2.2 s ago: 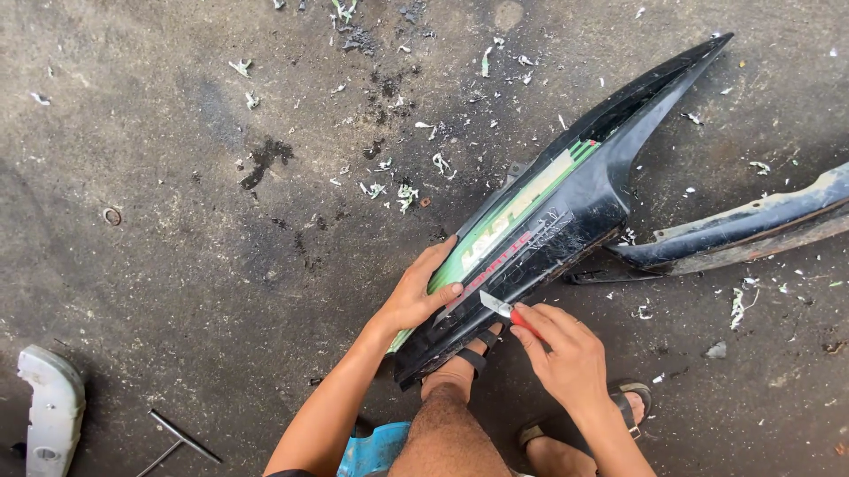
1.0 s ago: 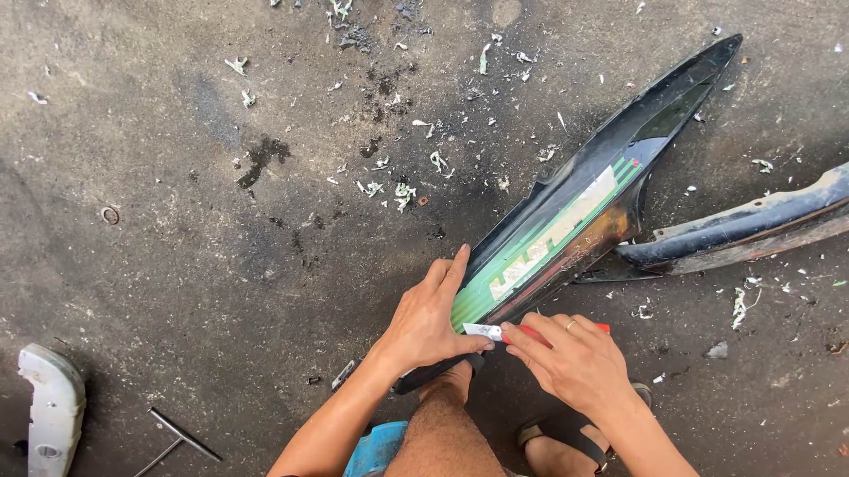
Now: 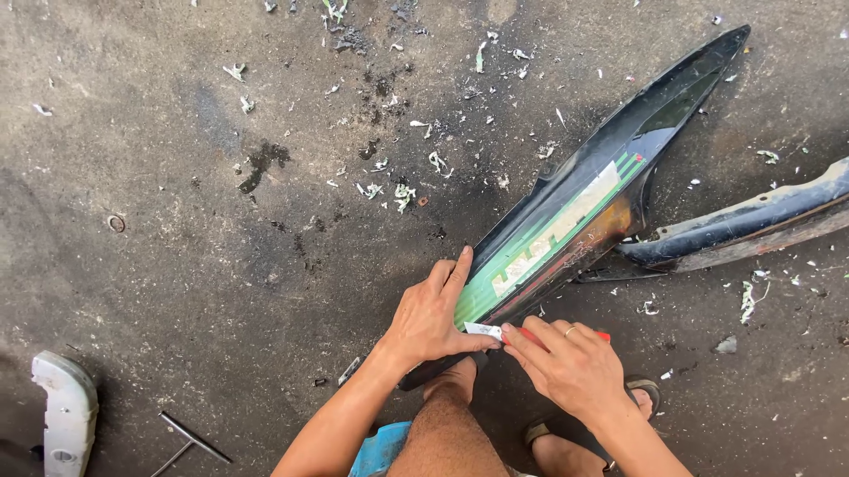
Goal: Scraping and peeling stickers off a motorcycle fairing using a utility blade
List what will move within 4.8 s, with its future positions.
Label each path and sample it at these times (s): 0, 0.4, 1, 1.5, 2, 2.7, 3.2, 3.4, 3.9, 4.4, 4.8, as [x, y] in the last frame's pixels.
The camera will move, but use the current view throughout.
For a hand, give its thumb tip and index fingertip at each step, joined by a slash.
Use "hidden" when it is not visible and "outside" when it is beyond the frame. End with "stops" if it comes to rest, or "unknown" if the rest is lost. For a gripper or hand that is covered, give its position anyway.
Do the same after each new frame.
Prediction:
black fairing with green stickers: [570, 225] [565, 224] [557, 219] [547, 216] [556, 222] stops
red-handled utility knife: [515, 335] [515, 332] [519, 323] [523, 291] [499, 336] [518, 320] [501, 336] [507, 328] [505, 330] [528, 309] [515, 322]
left hand: [495, 348]/[465, 249] [498, 344]/[462, 248] [503, 329]/[457, 248] [501, 292]/[443, 261] [482, 349]/[450, 245] [506, 326]/[455, 242] [477, 346]/[452, 242] [487, 334]/[453, 240] [481, 345]/[450, 243] [488, 332]/[451, 242] [495, 327]/[454, 247]
right hand: [516, 344]/[511, 325] [515, 343]/[513, 322] [520, 334]/[519, 314] [529, 297]/[531, 283] [494, 352]/[494, 329] [518, 328]/[519, 311] [495, 345]/[496, 327] [505, 338]/[504, 319] [502, 338]/[502, 319] [529, 311]/[533, 301] [513, 328]/[517, 314]

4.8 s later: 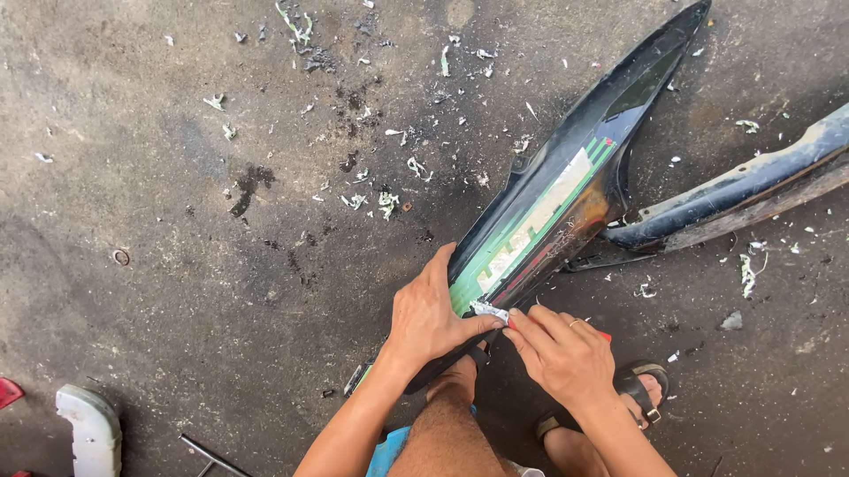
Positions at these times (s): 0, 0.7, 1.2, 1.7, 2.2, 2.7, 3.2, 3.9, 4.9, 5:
red-handled utility knife: [517, 319] [529, 306] [526, 311] [518, 309] [523, 305] stops
left hand: [497, 326]/[450, 248] [510, 312]/[468, 224] [502, 320]/[469, 226] [499, 319]/[467, 219] [499, 317]/[466, 225] [506, 313]/[469, 228] [505, 313]/[471, 225] [493, 321]/[464, 228] [502, 321]/[473, 230] [506, 315]/[472, 229]
right hand: [516, 326]/[518, 311] [529, 311]/[530, 298] [518, 316]/[520, 305] [509, 317]/[511, 307] [522, 307]/[522, 296] [527, 308]/[528, 295] [523, 315]/[526, 303] [518, 320]/[518, 305] [518, 320]/[520, 301] [522, 317]/[523, 300]

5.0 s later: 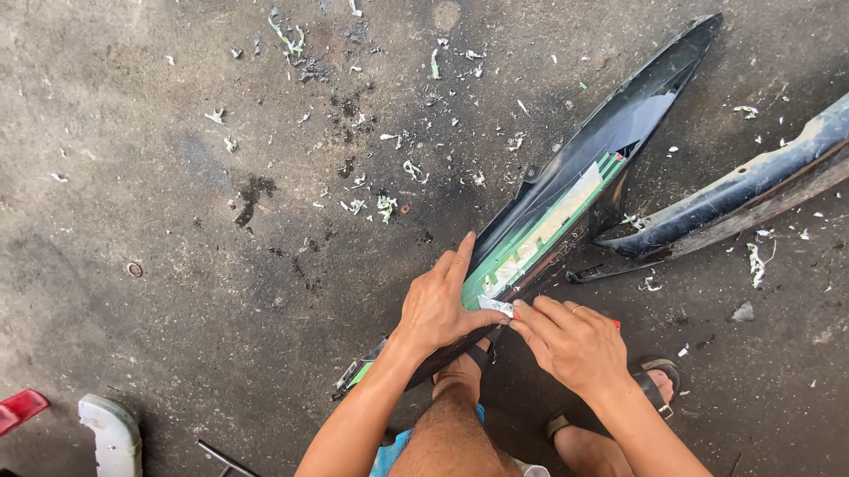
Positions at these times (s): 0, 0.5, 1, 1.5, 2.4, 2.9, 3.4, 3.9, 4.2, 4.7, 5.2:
black fairing with green stickers: [553, 215] [549, 214] [546, 211] [544, 209] [535, 212] [533, 212] [545, 213] [545, 211] [538, 211] [543, 213] [547, 210]
red-handled utility knife: [523, 313] [532, 301] [539, 288] [543, 277] [527, 306] [518, 314] [515, 317] [527, 304] [519, 313] [530, 299] [531, 299]
left hand: [505, 319]/[467, 236] [514, 308]/[463, 242] [518, 295]/[455, 250] [514, 291]/[452, 248] [492, 317]/[448, 228] [489, 339]/[451, 235] [498, 326]/[460, 236] [511, 312]/[466, 231] [499, 322]/[455, 233] [513, 301]/[461, 235] [513, 303]/[464, 231]
right hand: [520, 321]/[521, 304] [530, 306]/[535, 293] [532, 294]/[538, 282] [531, 279]/[538, 269] [527, 315]/[521, 298] [514, 328]/[521, 301] [511, 326]/[511, 308] [525, 310]/[528, 296] [514, 322]/[515, 304] [529, 305]/[532, 290] [529, 304]/[532, 292]

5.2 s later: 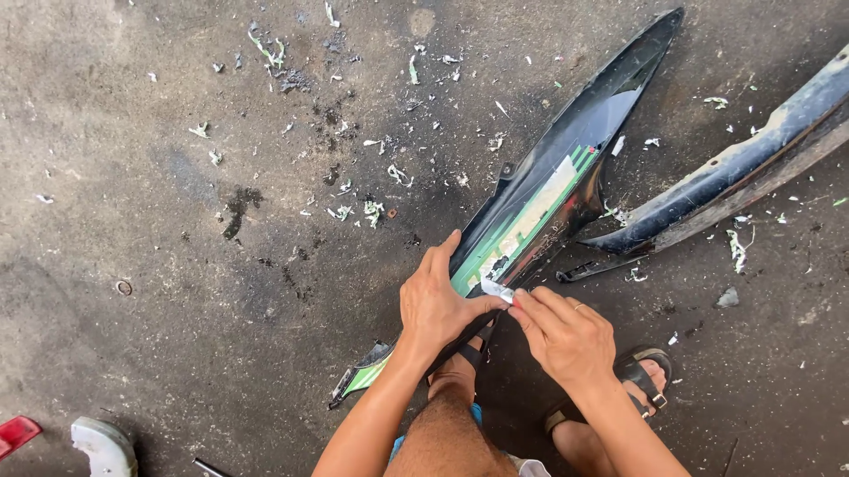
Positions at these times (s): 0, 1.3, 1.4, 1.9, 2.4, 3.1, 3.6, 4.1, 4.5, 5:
red-handled utility knife: [521, 299] [528, 299] [528, 298] [538, 281] [519, 304] [534, 277] [519, 305] [531, 285] stops
left hand: [504, 305]/[453, 235] [509, 308]/[468, 222] [513, 307]/[470, 222] [524, 286]/[454, 237] [497, 320]/[459, 224] [516, 285]/[450, 235] [499, 317]/[461, 223] [515, 293]/[454, 234] [502, 293]/[451, 231] [496, 294]/[443, 233]
right hand: [520, 305]/[522, 293] [522, 306]/[524, 296] [524, 303]/[525, 293] [534, 285]/[538, 278] [511, 309]/[514, 297] [528, 282]/[532, 273] [510, 307]/[513, 299] [525, 288]/[529, 281] [523, 286]/[527, 279] [535, 289]/[540, 283]

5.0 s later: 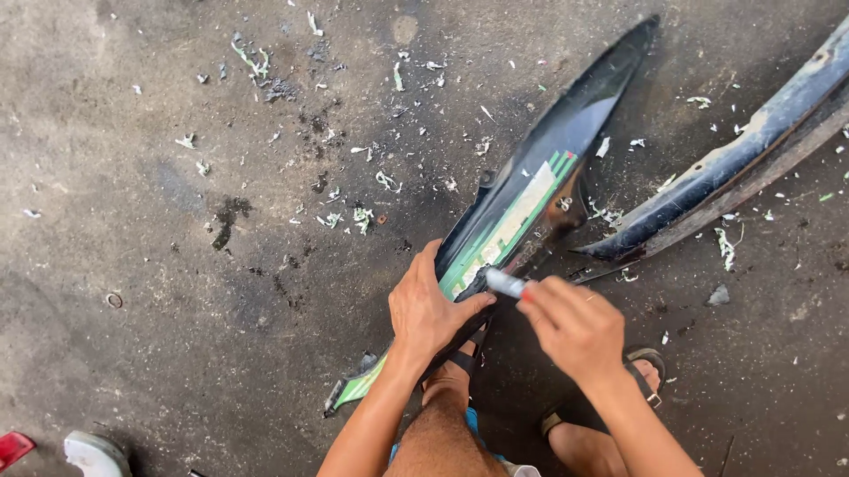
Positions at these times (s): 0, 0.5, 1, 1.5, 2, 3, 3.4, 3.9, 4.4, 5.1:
black fairing with green stickers: [515, 212] [497, 212] [501, 218] [517, 232] [519, 238] [517, 234] [518, 230] [522, 232] [520, 229] [530, 236]
red-handled utility knife: [529, 291] [532, 245] [511, 297] [494, 317] [493, 316] [497, 300] [495, 301] [497, 306] [508, 292] [499, 308]
left hand: [489, 301]/[436, 240] [475, 322]/[425, 238] [467, 326]/[425, 235] [466, 334]/[443, 242] [468, 334]/[444, 247] [481, 306]/[444, 248] [477, 305]/[432, 255] [479, 313]/[442, 251] [493, 298]/[432, 267] [480, 319]/[452, 239]
right hand: [528, 296]/[533, 290] [525, 245]/[539, 242] [506, 308]/[506, 289] [490, 326]/[486, 314] [484, 324]/[485, 316] [492, 307]/[491, 296] [494, 305]/[496, 292] [492, 311]/[494, 302] [503, 299]/[504, 289] [491, 314]/[492, 305]

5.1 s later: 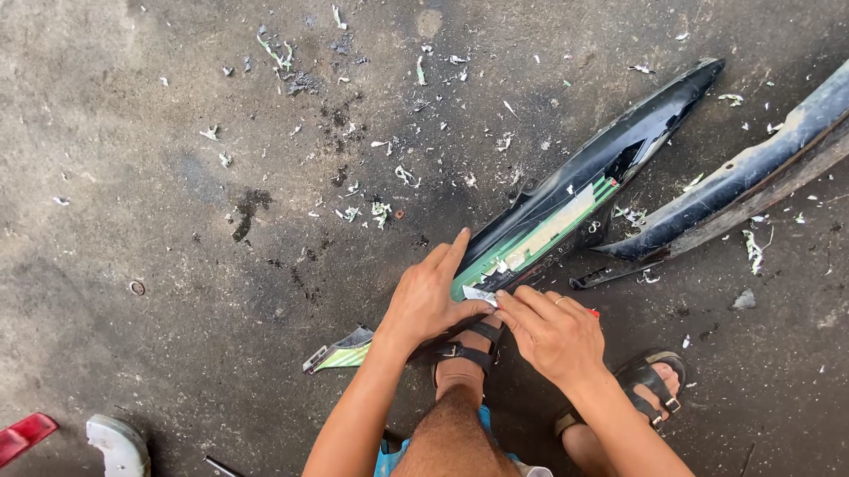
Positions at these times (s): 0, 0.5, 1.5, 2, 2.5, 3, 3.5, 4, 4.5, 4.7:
red-handled utility knife: [507, 302] [511, 289] [499, 304] [504, 295] [505, 299] [513, 287] [507, 299] [505, 301] [507, 304] [522, 290]
left hand: [488, 313]/[460, 232] [499, 298]/[462, 234] [474, 309]/[456, 239] [490, 299]/[458, 236] [488, 303]/[450, 244] [496, 289]/[450, 258] [493, 305]/[454, 245] [490, 308]/[451, 249] [495, 310]/[446, 251] [506, 293]/[446, 250]
right hand: [499, 308]/[500, 299] [507, 297]/[508, 287] [493, 311]/[493, 296] [496, 301]/[498, 291] [500, 305]/[504, 290] [512, 295]/[517, 281] [501, 306]/[506, 292] [502, 308]/[505, 294] [503, 311]/[507, 297] [514, 297]/[519, 286]

